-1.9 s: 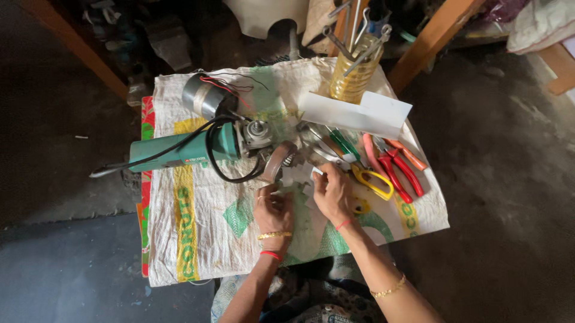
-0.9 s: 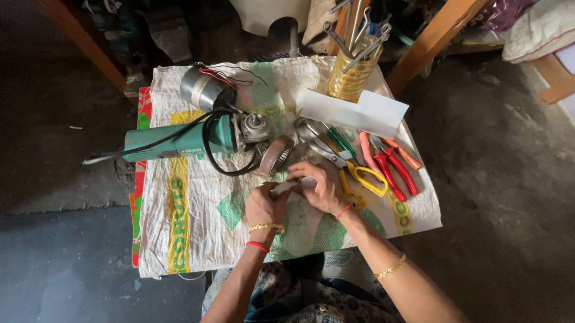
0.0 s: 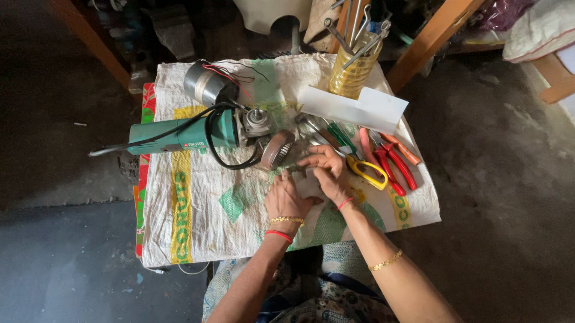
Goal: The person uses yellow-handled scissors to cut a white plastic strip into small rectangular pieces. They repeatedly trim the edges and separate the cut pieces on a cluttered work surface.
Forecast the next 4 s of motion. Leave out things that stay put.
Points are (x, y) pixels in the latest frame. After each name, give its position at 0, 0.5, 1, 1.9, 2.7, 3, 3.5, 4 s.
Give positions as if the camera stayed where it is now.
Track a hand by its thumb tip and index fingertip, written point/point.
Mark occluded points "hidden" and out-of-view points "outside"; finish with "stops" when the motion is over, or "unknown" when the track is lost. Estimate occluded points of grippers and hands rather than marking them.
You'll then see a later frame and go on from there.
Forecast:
small white plastic piece: (311, 172) (311, 171) (315, 169) (324, 167) hidden hidden (340, 154) (337, 152)
small white plastic piece: (304, 186) (306, 183) (304, 181) (264, 185) stops
left hand: (320, 202)/(284, 171) (321, 199)/(290, 173) (311, 187)/(300, 175) (278, 192)/(259, 178) (251, 184)/(244, 172) (298, 196)/(300, 192) (314, 195)/(308, 194) (327, 177)/(321, 156)
right hand: (315, 167)/(310, 150) (314, 169)/(310, 152) (319, 161)/(313, 147) (323, 160)/(316, 145) (317, 183)/(311, 176) (323, 179)/(316, 170) (330, 153)/(333, 144) (339, 159)/(341, 156)

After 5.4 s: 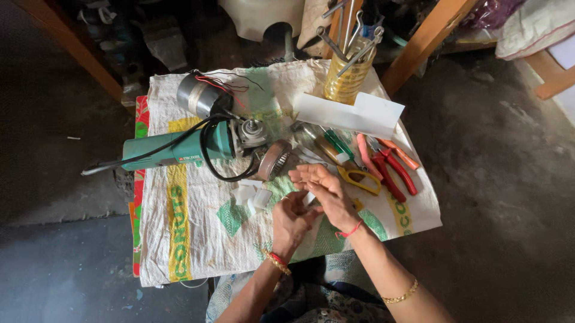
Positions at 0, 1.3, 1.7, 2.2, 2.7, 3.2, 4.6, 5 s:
small white plastic piece: (309, 198) (315, 182) (313, 183) (311, 185) (311, 187) (312, 190) (312, 195) (307, 191)
left hand: (320, 209)/(310, 197) (312, 193)/(314, 202) (312, 188)/(312, 185) (307, 189)/(307, 189) (308, 189)/(309, 190) (311, 192)/(309, 192) (307, 194)/(304, 191) (305, 196)/(305, 191)
right hand: (309, 183)/(299, 170) (312, 184)/(312, 183) (317, 188)/(311, 176) (315, 183)/(317, 183) (315, 184)/(317, 185) (315, 185)/(316, 188) stops

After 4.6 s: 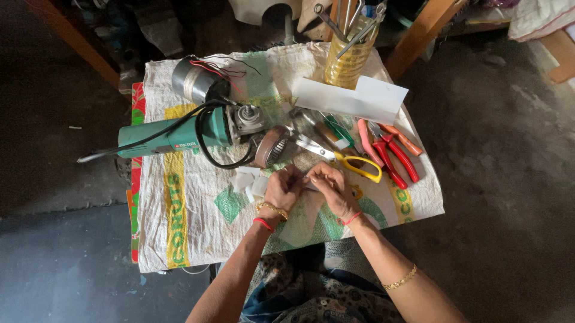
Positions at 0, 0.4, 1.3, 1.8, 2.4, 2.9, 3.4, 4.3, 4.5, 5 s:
small white plastic piece: (308, 183) (303, 179) (302, 179) (298, 178) (296, 177) (297, 179) hidden hidden hidden hidden
left hand: (304, 182)/(301, 179) (301, 184)/(301, 180) (298, 169)/(296, 171) (298, 172)/(297, 173) (303, 172)/(299, 173) (299, 171)/(295, 175) (296, 173)/(295, 173) (297, 176)/(296, 175) (296, 177)/(296, 175) (315, 176)/(314, 174)
right hand: (312, 177)/(310, 181) (310, 176)/(313, 179) (310, 172)/(311, 176) (304, 183)/(305, 184) (308, 178)/(306, 178) (301, 180)/(303, 181) (305, 182)/(308, 180) (312, 186)/(307, 180) (313, 186)/(309, 180) (328, 160)/(328, 148)

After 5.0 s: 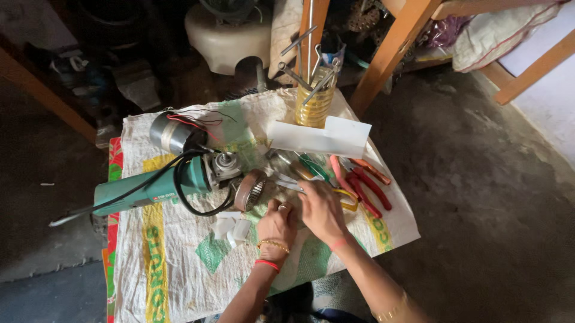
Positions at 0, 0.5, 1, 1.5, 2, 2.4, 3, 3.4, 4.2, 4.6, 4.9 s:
yellow-handled scissors: (323, 192) (332, 205) (359, 226) (357, 218) (354, 213) (351, 213) (353, 214) (349, 212) (345, 208) (345, 212) (345, 214)
left hand: (294, 212)/(293, 210) (291, 209)/(289, 203) (291, 239)/(284, 219) (292, 238)/(289, 216) (290, 237)/(288, 214) (290, 241)/(287, 213) (292, 240)/(287, 214) (292, 241)/(287, 213) (291, 239)/(290, 222) (293, 237)/(291, 215) (293, 237)/(289, 224)
right hand: (304, 195)/(302, 185) (305, 192)/(299, 176) (315, 202)/(314, 192) (312, 215)/(302, 208) (309, 212)/(303, 208) (309, 212)/(302, 208) (306, 211)/(305, 209) (305, 210)/(306, 210) (307, 209)/(303, 206) (305, 212)/(301, 205) (304, 207)/(302, 201)

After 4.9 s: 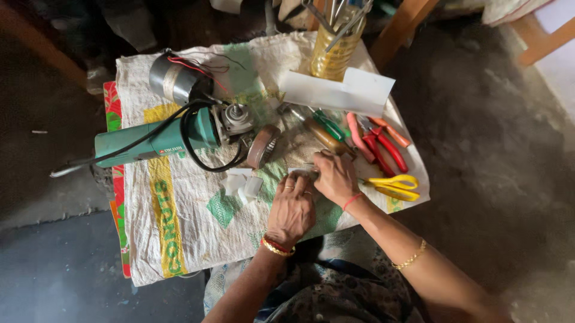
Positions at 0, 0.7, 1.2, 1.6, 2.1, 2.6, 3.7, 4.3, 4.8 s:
yellow-handled scissors: (367, 181) (373, 186) (374, 185) (375, 187) (375, 190) (373, 183) (380, 185) (373, 174) (370, 181)
small white plastic piece: (299, 171) (299, 175) (306, 179) (306, 179) (306, 183) (306, 180) (301, 176) (300, 172) (300, 172)
left hand: (310, 203)/(306, 189) (310, 199)/(306, 181) (296, 197)/(291, 149) (295, 192)/(290, 148) (293, 195)/(290, 151) (294, 195)/(294, 154) (303, 201)/(308, 179) (308, 200)/(308, 180) (308, 203)/(307, 190)
right hand: (322, 172)/(320, 166) (329, 179)/(321, 174) (330, 183)/(325, 178) (328, 185)/(322, 180) (328, 182)/(325, 180) (327, 181)/(323, 179) (331, 174)/(326, 170) (330, 174)/(325, 171) (322, 177)/(320, 170)

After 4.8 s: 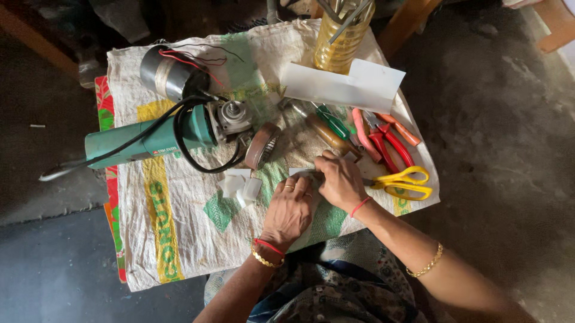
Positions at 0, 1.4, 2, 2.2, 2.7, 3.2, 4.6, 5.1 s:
yellow-handled scissors: (376, 183) (380, 188) (382, 198) (382, 199) (369, 186) (360, 181) stops
small white plastic piece: (301, 173) (309, 182) (310, 184) (311, 182) (311, 177) (311, 172) (318, 184) (318, 184)
left hand: (309, 207)/(308, 192) (297, 198)/(291, 149) (300, 194)/(301, 154) (305, 192)/(307, 161) (311, 189)/(303, 160) (309, 178)/(305, 170) (316, 189)/(310, 189) (317, 188)/(310, 189)
right hand: (324, 178)/(322, 172) (332, 178)/(326, 175) (331, 188)/(327, 186) (332, 190)/(330, 186) (316, 160)/(309, 145) (320, 172)/(319, 168) (321, 185)/(318, 183) (321, 186)/(318, 183)

